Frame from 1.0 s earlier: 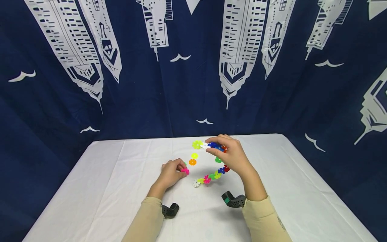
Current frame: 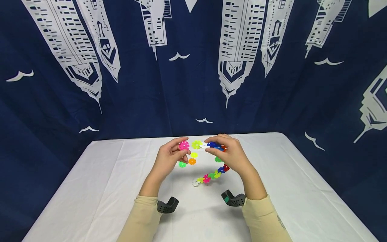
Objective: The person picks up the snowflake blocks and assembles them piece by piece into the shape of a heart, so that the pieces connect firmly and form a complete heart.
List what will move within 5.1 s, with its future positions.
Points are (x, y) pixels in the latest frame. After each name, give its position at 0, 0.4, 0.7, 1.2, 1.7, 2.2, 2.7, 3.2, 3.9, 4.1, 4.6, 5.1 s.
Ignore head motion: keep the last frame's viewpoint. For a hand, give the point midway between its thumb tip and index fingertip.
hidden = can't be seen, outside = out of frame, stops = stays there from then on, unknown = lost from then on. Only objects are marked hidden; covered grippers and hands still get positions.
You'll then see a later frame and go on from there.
pink snowflake block: (184, 145) (185, 144) (185, 145) (187, 146) (187, 146) (188, 145) (188, 146) (190, 146) (194, 140) stops
yellow snowflake block: (194, 155) (194, 155) (194, 155) (194, 155) (194, 155) (194, 155) (194, 155) (194, 155) (194, 155) (194, 155) (194, 156) (187, 163)
orange snowflake block: (192, 161) (192, 161) (192, 161) (192, 161) (192, 161) (192, 161) (192, 161) (192, 161) (192, 161) (192, 161) (192, 161) (187, 171)
left hand: (192, 145) (193, 144) (193, 145) (196, 147) (197, 147) (197, 147) (197, 147) (198, 147) (195, 153) (198, 153) (200, 158) (194, 163)

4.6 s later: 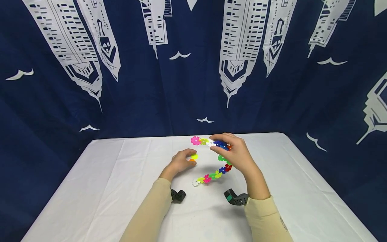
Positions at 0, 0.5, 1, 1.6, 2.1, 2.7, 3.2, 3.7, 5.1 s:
multicolored snowflake block chain: (221, 159) (220, 159) (220, 159) (220, 160) (221, 160) (220, 161) (217, 162) (216, 164) (216, 166)
pink snowflake block: (195, 141) (194, 141) (194, 141) (195, 143) (195, 143) (193, 146) (192, 147) (195, 150) (197, 152)
yellow snowflake block: (194, 157) (187, 163) (181, 167) (178, 169) (176, 160) (177, 149) (181, 148) (186, 150) (190, 152)
orange snowflake block: (192, 161) (188, 171) (185, 175) stops
green snowflake block: (180, 167) (178, 168) (175, 169) (174, 171) stops
left hand: (200, 158) (194, 163) (186, 167) (185, 168) (180, 158) (185, 147) (189, 147) (193, 149) (198, 152)
right hand: (214, 144) (214, 144) (213, 144) (214, 146) (213, 146) (211, 147) (209, 149) (205, 151) (201, 153)

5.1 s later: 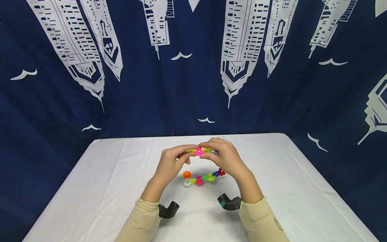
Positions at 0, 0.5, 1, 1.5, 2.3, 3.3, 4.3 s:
pink snowflake block: (198, 151) (202, 150) (205, 149) (206, 148) (206, 148) (205, 149) (203, 150)
orange snowflake block: (187, 174) (187, 174) (187, 174) (187, 174) (185, 173) (185, 148) (186, 148)
left hand: (199, 151) (195, 152) (191, 166) (192, 174) (190, 172) (192, 147) (193, 148)

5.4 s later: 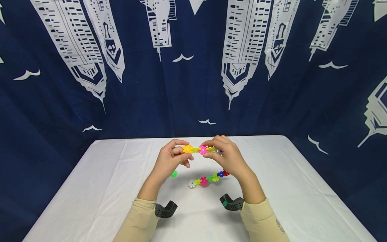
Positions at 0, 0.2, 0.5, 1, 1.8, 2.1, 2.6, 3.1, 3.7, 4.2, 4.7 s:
green snowflake block: (174, 174) (174, 174) (174, 174) (174, 174) (174, 174) (173, 173) (172, 173) (172, 171) (174, 154) (176, 147) (180, 147)
left hand: (194, 149) (193, 150) (187, 155) (180, 163) (179, 172) (178, 173) (179, 174) (177, 173) (180, 155) (183, 147) (186, 147)

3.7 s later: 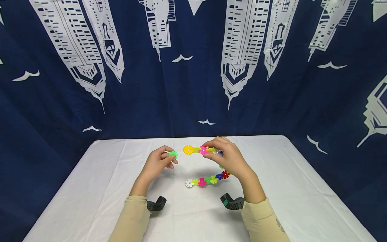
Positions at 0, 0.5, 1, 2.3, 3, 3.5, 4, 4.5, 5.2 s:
multicolored snowflake block chain: (221, 167) (221, 167) (222, 167) (223, 166) (216, 166) (212, 162) (209, 152) (202, 148) (194, 162)
pink snowflake block: (204, 150) (204, 149) (205, 149) (207, 149) (203, 149) (196, 145) (187, 139) (175, 148) (177, 179)
yellow snowflake block: (196, 150) (196, 149) (198, 148) (200, 149) (196, 149) (190, 144) (180, 141) (170, 153) (177, 184)
orange snowflake block: (188, 150) (189, 149) (190, 148) (191, 150) (188, 149) (182, 145) (173, 143) (166, 158) (177, 190)
green snowflake block: (174, 154) (175, 147) (179, 147) (183, 149) (181, 147) (175, 145) (166, 143) (161, 160) (177, 197)
left hand: (180, 155) (182, 147) (186, 147) (190, 150) (187, 148) (182, 145) (173, 144) (167, 161) (180, 194)
right hand: (207, 152) (207, 152) (208, 151) (209, 150) (214, 148) (220, 161) (216, 158) (213, 148) (210, 155)

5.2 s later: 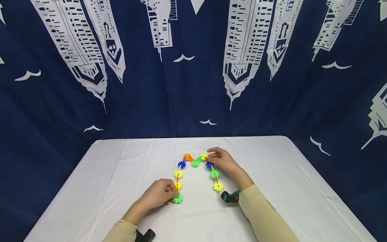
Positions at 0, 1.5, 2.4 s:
green snowflake block: (178, 198) (180, 194) (187, 193)
left hand: (181, 194) (185, 196) (192, 193)
right hand: (212, 155) (213, 186) (201, 188)

